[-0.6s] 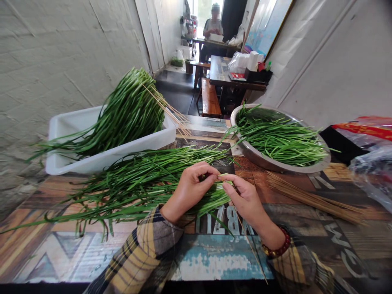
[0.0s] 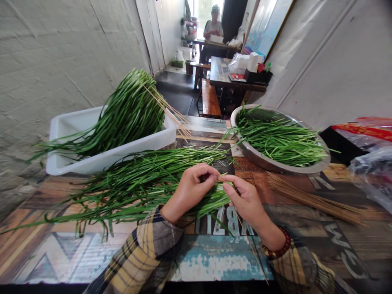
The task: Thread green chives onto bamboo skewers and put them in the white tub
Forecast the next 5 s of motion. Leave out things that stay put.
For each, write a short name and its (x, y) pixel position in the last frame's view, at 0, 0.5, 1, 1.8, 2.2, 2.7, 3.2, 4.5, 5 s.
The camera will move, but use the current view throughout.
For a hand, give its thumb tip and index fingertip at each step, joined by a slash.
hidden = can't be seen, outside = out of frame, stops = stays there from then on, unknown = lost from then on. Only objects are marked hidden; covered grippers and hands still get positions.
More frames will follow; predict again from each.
bamboo skewer threaded with green chives: (217, 198) (217, 198) (216, 199) (217, 199) (218, 199) (214, 198) (213, 207) (215, 198) (215, 198)
single green chive stalk: hidden hidden hidden hidden hidden hidden (208, 184) (218, 176) (219, 178)
left hand: (217, 176)/(220, 181) (217, 176)/(220, 181) (216, 178)/(220, 183) (216, 180)/(219, 186) (216, 180)/(220, 184) (203, 178)/(206, 182) (204, 187)/(204, 188) (214, 178)/(218, 183) (215, 179)/(218, 185)
right hand: (224, 185)/(217, 180) (223, 185)/(217, 181) (223, 185)/(217, 183) (221, 188)/(223, 175) (221, 187)/(223, 182) (221, 191)/(223, 185) (220, 205)/(221, 197) (222, 187)/(217, 182) (222, 188)/(221, 175)

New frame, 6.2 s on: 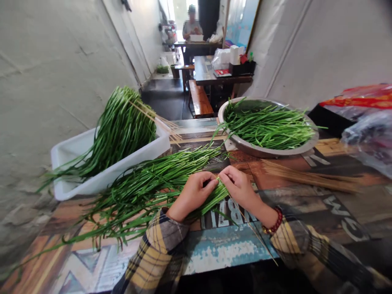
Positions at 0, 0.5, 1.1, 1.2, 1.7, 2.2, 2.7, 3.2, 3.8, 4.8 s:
bamboo skewer threaded with green chives: (217, 194) (210, 187) (211, 188) (211, 188) (212, 194) (211, 194) (210, 198) (209, 197) (209, 199) (214, 196)
single green chive stalk: hidden hidden hidden hidden hidden hidden hidden hidden (188, 163) (215, 176)
left hand: (217, 181)/(218, 188) (211, 172)/(209, 179) (214, 173)/(208, 182) (214, 173)/(208, 182) (215, 178)/(216, 182) (207, 172)/(209, 169) (189, 170)/(193, 171) (182, 173)/(186, 166) (185, 165)/(188, 168) (213, 177)/(214, 181)
right hand: (220, 175)/(220, 182) (219, 175)/(223, 186) (217, 179)/(225, 188) (216, 179)/(225, 188) (218, 174)/(215, 175) (219, 175)/(217, 180) (219, 178)/(217, 184) (216, 177)/(215, 185) (217, 178)/(216, 186) (221, 179)/(216, 179)

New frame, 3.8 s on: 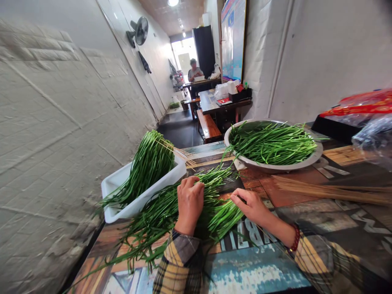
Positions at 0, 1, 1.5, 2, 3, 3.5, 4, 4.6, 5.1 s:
single green chive stalk: (205, 183) (230, 194) (231, 193) (230, 193) (232, 195) hidden hidden hidden hidden
left hand: (202, 186)/(206, 188) (228, 195)/(229, 198) (229, 195)/(230, 198) (229, 195)/(231, 199) (230, 196)/(232, 200) (229, 198)/(233, 203) (208, 192)/(212, 194) (207, 192)/(208, 194) (205, 188)/(205, 190)
right hand: (232, 195)/(232, 204) (236, 196)/(231, 197) (235, 196)/(231, 198) (235, 196)/(230, 198) (234, 197)/(232, 194) (235, 198)/(234, 196) (234, 200)/(232, 198) stops

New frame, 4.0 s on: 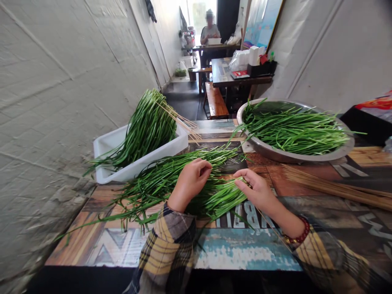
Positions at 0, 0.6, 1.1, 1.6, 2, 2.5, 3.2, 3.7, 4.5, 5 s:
single green chive stalk: hidden hidden hidden (207, 163) (229, 171) (231, 173) (233, 174) stops
left hand: (209, 169)/(212, 171) (207, 169)/(207, 171) (205, 164)/(205, 166) (204, 164)/(203, 168) (222, 174)/(226, 173) (227, 174)/(230, 176) (229, 176)/(231, 180) (230, 176)/(231, 180) (230, 178)/(234, 181) (230, 178)/(236, 181)
right hand: (236, 181)/(234, 179) (235, 181)/(233, 179) (236, 180)/(232, 179) (236, 180)/(231, 179) (236, 179)/(232, 178) (237, 180)/(232, 178) (237, 179)/(232, 179) (237, 180)/(232, 178) (236, 179)/(234, 171) (236, 179)/(235, 175)

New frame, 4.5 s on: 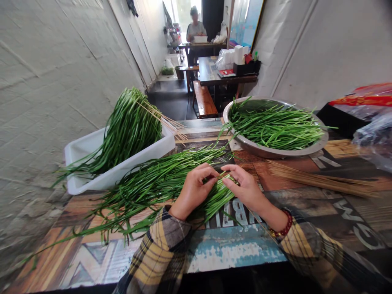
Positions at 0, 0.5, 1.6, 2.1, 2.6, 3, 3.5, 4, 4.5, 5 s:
single green chive stalk: hidden hidden (180, 164) (209, 166) (219, 172) (220, 173) (220, 173) (220, 173) (221, 175) hidden
left hand: (217, 178)/(221, 181) (217, 179)/(223, 181) (177, 167)/(178, 168) (202, 171)/(207, 167) (215, 174)/(218, 176) (216, 175)/(221, 176) stops
right hand: (224, 179)/(221, 171) (224, 179)/(223, 175) (224, 178)/(221, 179) (224, 177)/(219, 176) (224, 176)/(219, 177) (224, 178)/(219, 178) (224, 178)/(219, 178) (224, 178)/(220, 179) (224, 178)/(222, 172) (227, 173)/(222, 173)

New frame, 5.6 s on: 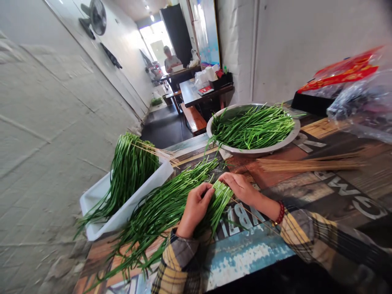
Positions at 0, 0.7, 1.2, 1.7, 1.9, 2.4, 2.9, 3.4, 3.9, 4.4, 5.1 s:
bamboo skewer threaded with green chives: (220, 200) (222, 207) (221, 202) (212, 200) (211, 199) (211, 203) (211, 205) (211, 203) (213, 204) (217, 207) (213, 208)
left hand: (215, 189)/(215, 194) (218, 191)/(219, 196) (220, 192)/(222, 196) (209, 188)/(212, 193) (208, 186)/(209, 197) (205, 190)/(207, 202) (207, 192)/(205, 205) (208, 195)/(211, 198) (210, 195)/(212, 198) (216, 199)/(216, 203) (192, 186)/(194, 185)
right hand: (224, 175)/(219, 185) (219, 185)/(222, 193) (225, 177)/(220, 183) (219, 195)/(224, 206) (219, 196)/(224, 206) (222, 199)/(229, 211) (222, 199)/(231, 211) (220, 199)/(226, 210) (222, 194)/(220, 189) (221, 190)/(220, 188) (217, 191)/(220, 195)

